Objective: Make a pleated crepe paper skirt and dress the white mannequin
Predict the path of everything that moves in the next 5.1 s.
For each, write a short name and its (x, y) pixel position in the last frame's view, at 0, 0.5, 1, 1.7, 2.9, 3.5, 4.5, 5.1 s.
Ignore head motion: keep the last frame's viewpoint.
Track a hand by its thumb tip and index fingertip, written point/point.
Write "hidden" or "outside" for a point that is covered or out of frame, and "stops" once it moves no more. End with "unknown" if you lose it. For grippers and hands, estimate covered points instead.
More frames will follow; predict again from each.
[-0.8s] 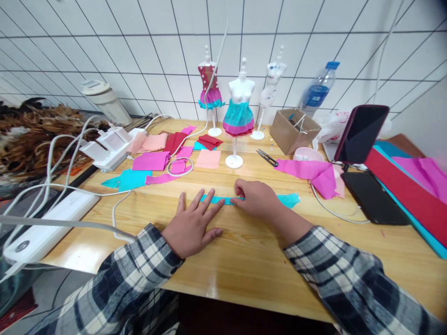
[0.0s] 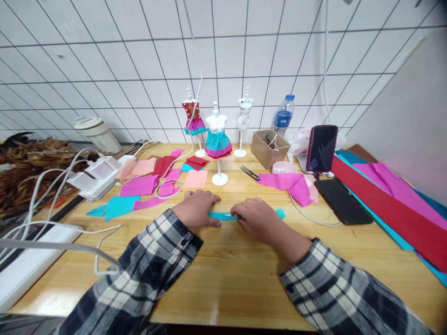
turquoise crepe paper strip: (232, 217) (236, 217) (234, 211) stops
left hand: (221, 223)/(220, 201) (214, 212)/(216, 211) (219, 209)/(223, 197) (231, 214)/(231, 216) (232, 210)/(232, 211) (234, 212)/(234, 213) stops
right hand: (241, 217)/(233, 216) (242, 213)/(238, 199) (243, 211)/(241, 211) (237, 215)/(233, 215) (239, 211)/(236, 209) stops

